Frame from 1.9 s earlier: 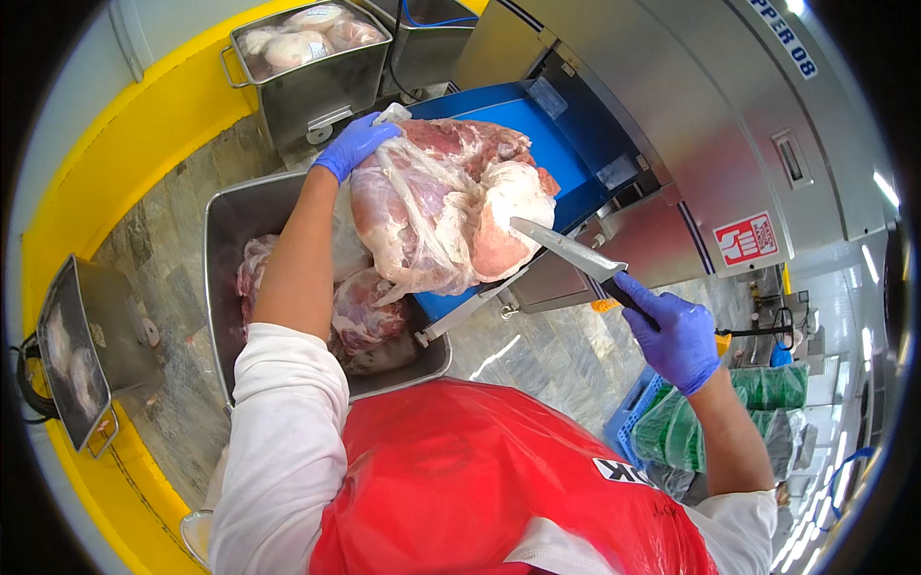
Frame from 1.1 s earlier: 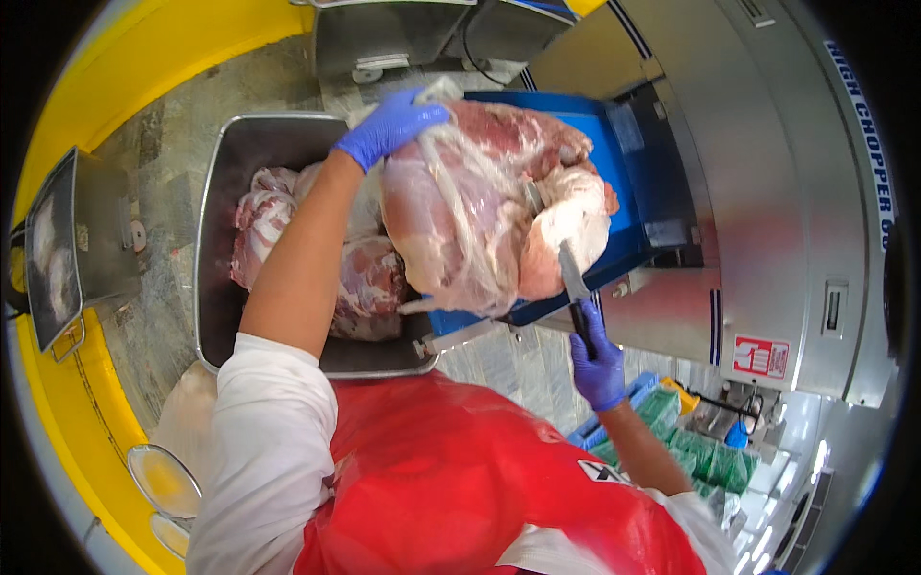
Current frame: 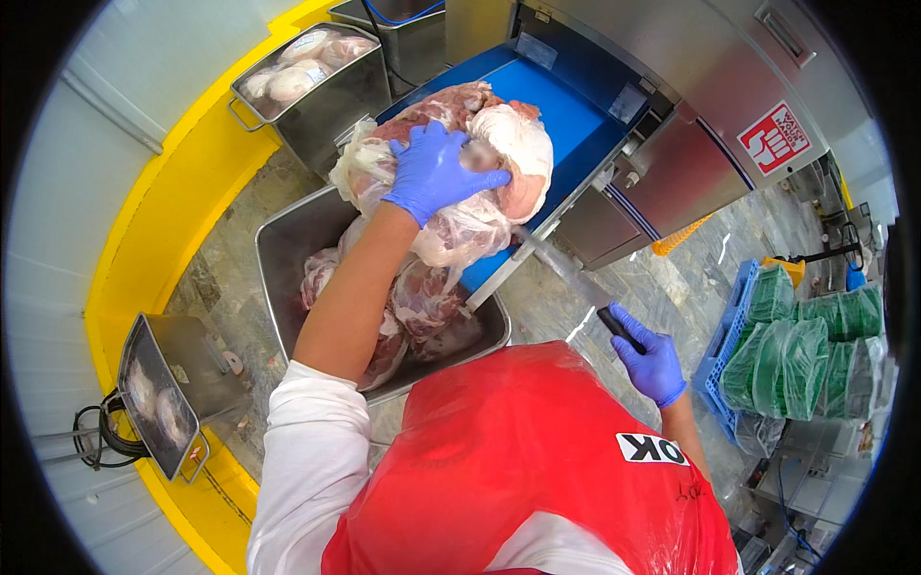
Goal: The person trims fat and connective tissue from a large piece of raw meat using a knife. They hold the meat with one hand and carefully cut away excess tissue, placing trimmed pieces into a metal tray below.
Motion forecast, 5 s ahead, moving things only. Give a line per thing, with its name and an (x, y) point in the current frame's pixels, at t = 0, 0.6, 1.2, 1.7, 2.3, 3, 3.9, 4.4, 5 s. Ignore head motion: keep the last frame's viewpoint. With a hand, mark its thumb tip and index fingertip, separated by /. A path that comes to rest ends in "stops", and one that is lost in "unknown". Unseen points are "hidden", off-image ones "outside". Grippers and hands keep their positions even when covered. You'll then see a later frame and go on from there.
large piece of raw meat: (453, 172) (463, 173) (456, 176) (451, 185) (439, 185) (442, 180) (450, 174) (440, 182) (434, 179)
black-handled knife: (583, 285) (570, 236) (560, 222) (572, 187) (551, 204) (534, 211) (559, 219) (571, 224) (561, 157)
left hand: (501, 183)/(463, 143) (453, 153)/(446, 151) (434, 136)/(395, 117) (446, 110)/(426, 97) (426, 118)/(402, 98) (426, 119)/(396, 98) (448, 155)/(450, 112) (474, 154)/(471, 111) (394, 104)/(367, 112)
right hand: (612, 345)/(614, 309) (593, 276)/(593, 245) (598, 277)/(593, 239) (621, 229)/(607, 202) (577, 258)/(573, 218) (543, 270)/(553, 235) (581, 278)/(585, 244) (609, 285)/(604, 249) (608, 185)/(594, 166)

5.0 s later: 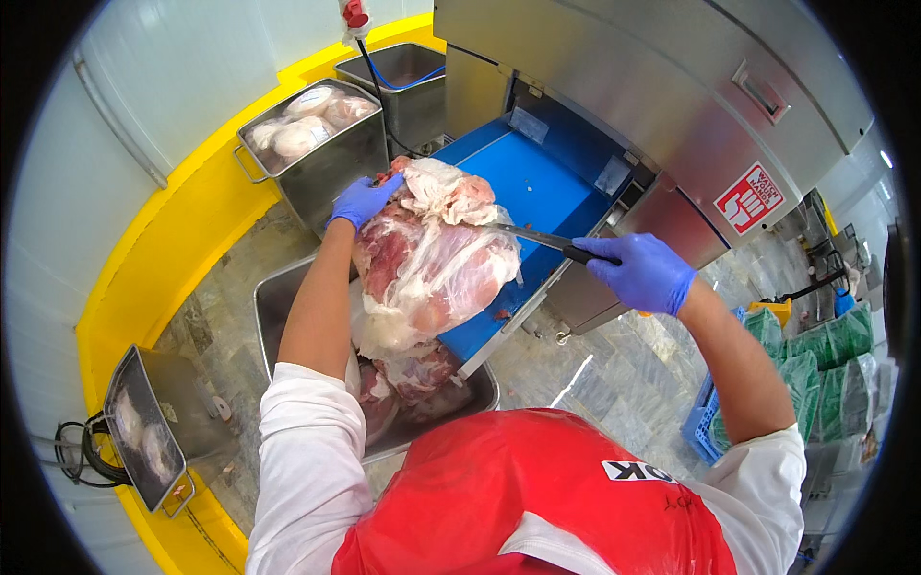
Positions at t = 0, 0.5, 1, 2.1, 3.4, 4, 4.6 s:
large piece of raw meat: (432, 252) (440, 254) (436, 242) (432, 236) (439, 233) (444, 239) (432, 236)
black-handled knife: (551, 241) (523, 270) (537, 265) (515, 186) (551, 272) (526, 267) (518, 275)
left hand: (399, 177)/(372, 181) (408, 187)/(385, 197) (454, 237)/(431, 224) (485, 271)/(481, 266) (467, 254)/(459, 257) (444, 232)/(429, 225) (474, 257)/(462, 265)
right hand: (593, 267)/(581, 248) (538, 320)/(539, 286) (575, 313)/(571, 279) (554, 157)/(570, 158) (583, 304)/(580, 281) (559, 291)/(556, 278) (549, 309)/(554, 305)

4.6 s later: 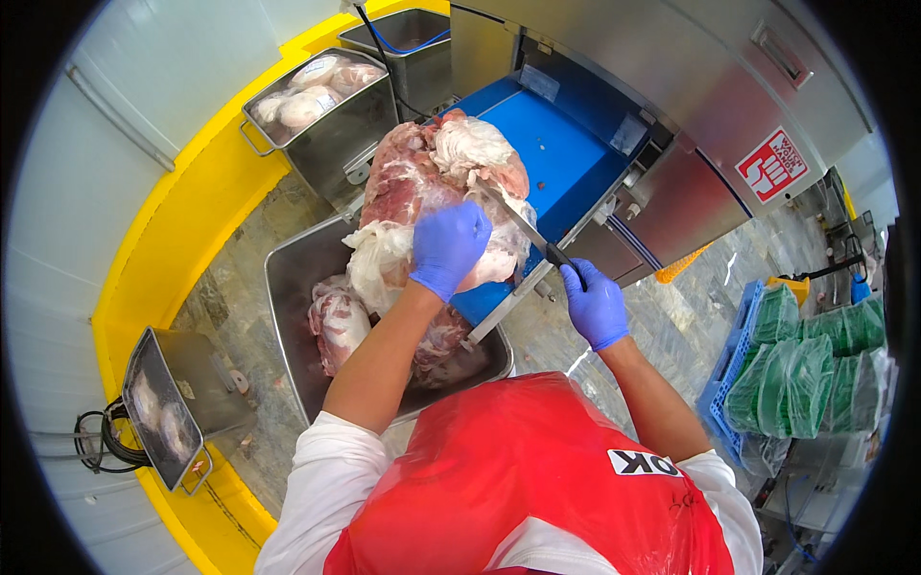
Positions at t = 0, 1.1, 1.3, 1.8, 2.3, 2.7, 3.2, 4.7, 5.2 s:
large piece of raw meat: (439, 194) (447, 200) (452, 206) (434, 218) (436, 221) (432, 222) (439, 222) (443, 192) (435, 192)
black-handled knife: (530, 233) (584, 260) (591, 244) (600, 147) (572, 213) (561, 224) (577, 192) (579, 180) (557, 170)
left hand: (483, 214)/(471, 222) (484, 182)/(473, 172) (425, 124)/(398, 118) (402, 136)/(394, 142) (403, 139)/(392, 142) (390, 145)/(381, 149) (414, 141)/(397, 140) (487, 211)/(477, 178) (485, 192)/(467, 177)
right hand: (563, 268)/(568, 264) (593, 324)/(594, 292) (598, 311)/(596, 279) (631, 228)/(612, 207) (588, 301)/(585, 266) (575, 306)/(576, 271) (605, 272)/(597, 240) (576, 227)/(587, 201) (500, 195)/(503, 185)

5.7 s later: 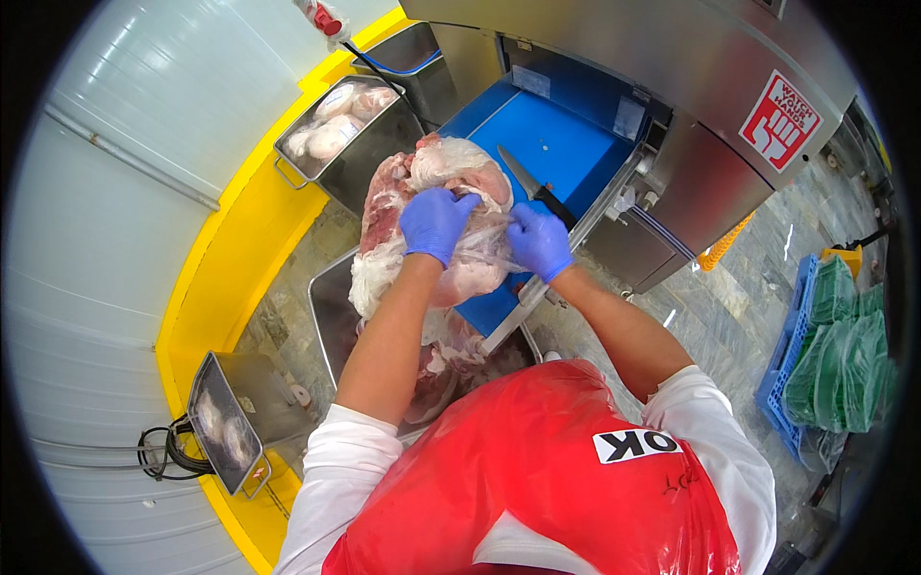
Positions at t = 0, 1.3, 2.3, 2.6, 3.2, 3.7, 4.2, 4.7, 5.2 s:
left hand: (478, 198)/(454, 209) (478, 228)/(460, 209) (464, 261)/(471, 239) (473, 250)/(469, 249) (453, 241)/(440, 235) (458, 222)/(447, 220) (460, 230)/(455, 232) (485, 246)/(474, 239) (477, 267)/(445, 209)
right hand: (510, 224)/(510, 220) (486, 211)/(482, 220) (499, 225)/(506, 182) (473, 212)/(462, 169) (456, 195)/(470, 174) (462, 207)/(471, 182) (459, 201)/(473, 180) (466, 191)/(477, 170) (473, 250)/(480, 239)

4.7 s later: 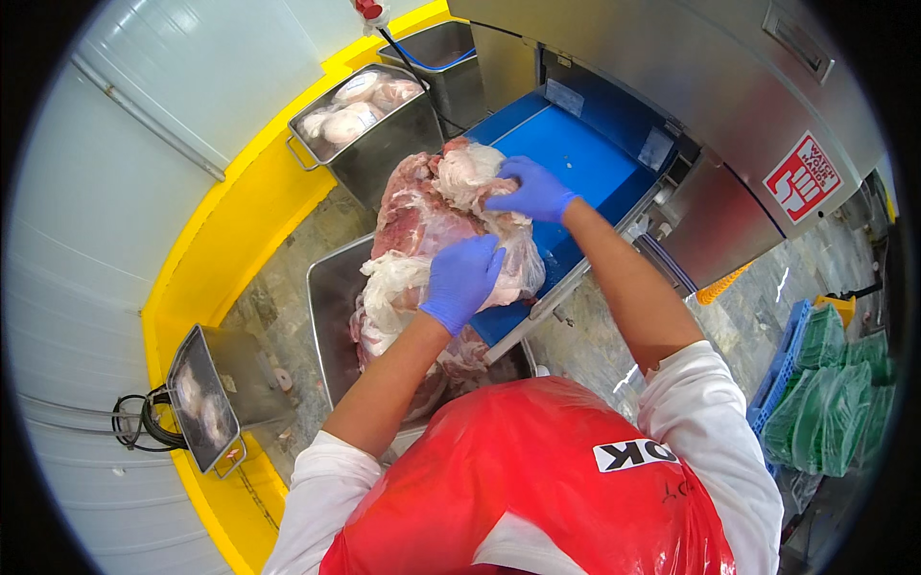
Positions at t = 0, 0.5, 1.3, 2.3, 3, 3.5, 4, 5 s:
large piece of raw meat: (450, 223) (454, 217) (456, 225) (458, 228) (452, 236) (462, 238) (460, 233) (469, 240)
black-handled knife: (564, 196) (564, 196) (539, 197) (584, 303) (590, 267) (578, 292) (514, 329) (523, 263)
left hand: (502, 257)/(491, 248) (490, 277)/(468, 214) (455, 267)/(455, 253) (425, 167)/(413, 152) (433, 176)/(407, 154) (460, 175)/(434, 152) (448, 168)/(428, 146) (461, 182)/(428, 156)
right hand: (489, 199)/(501, 179) (489, 259)/(496, 249) (547, 221)/(549, 217) (609, 347)/(610, 313) (637, 307)/(623, 280) (627, 330)/(614, 307) (509, 386)/(526, 360) (571, 307)/(569, 285)

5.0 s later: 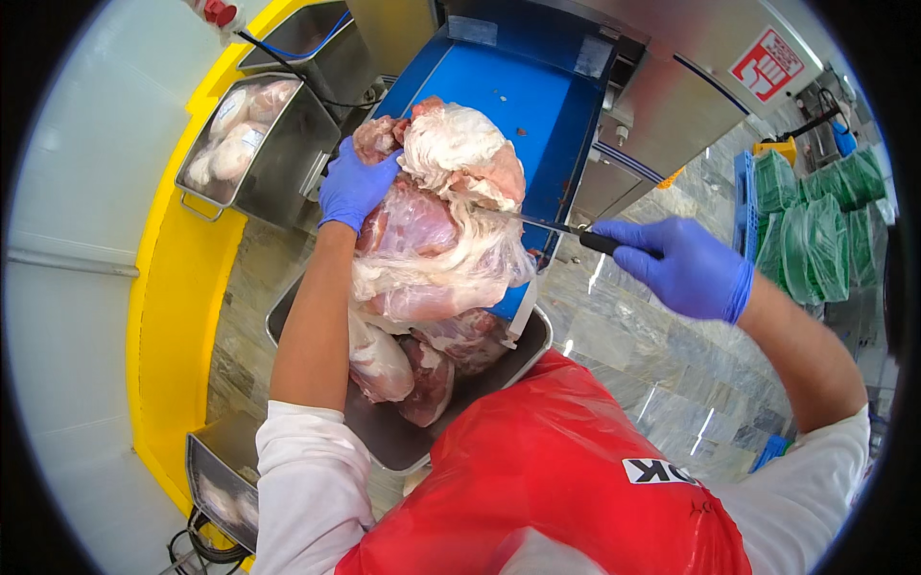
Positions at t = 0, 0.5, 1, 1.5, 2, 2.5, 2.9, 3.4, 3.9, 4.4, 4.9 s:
large piece of raw meat: (436, 216) (431, 208) (430, 218) (431, 225) (425, 230) (421, 221) (434, 220) (434, 227) (440, 223) (445, 226) (439, 234)
black-handled knife: (561, 229) (549, 255) (580, 212) (559, 245) (539, 250) (538, 247) (580, 192) (567, 191) (591, 182) (588, 173) (591, 243)
left hand: (405, 154)/(350, 141) (394, 155)/(339, 153) (383, 128)/(368, 121) (382, 137)/(374, 131) (363, 145)/(354, 141) (358, 146)/(349, 141) (366, 148)/(358, 143) (364, 155)/(353, 151) (382, 140)/(376, 133) (389, 138)/(380, 130) (379, 141)/(372, 132)
right hand: (618, 257)/(599, 231) (578, 308)/(576, 269) (639, 240)/(628, 230) (597, 300)/(591, 264) (556, 305)/(562, 266) (558, 303)/(558, 265) (641, 225)/(621, 214) (641, 219)/(620, 208) (659, 197)/(638, 187) (649, 172)/(633, 169) (631, 288)/(620, 258)

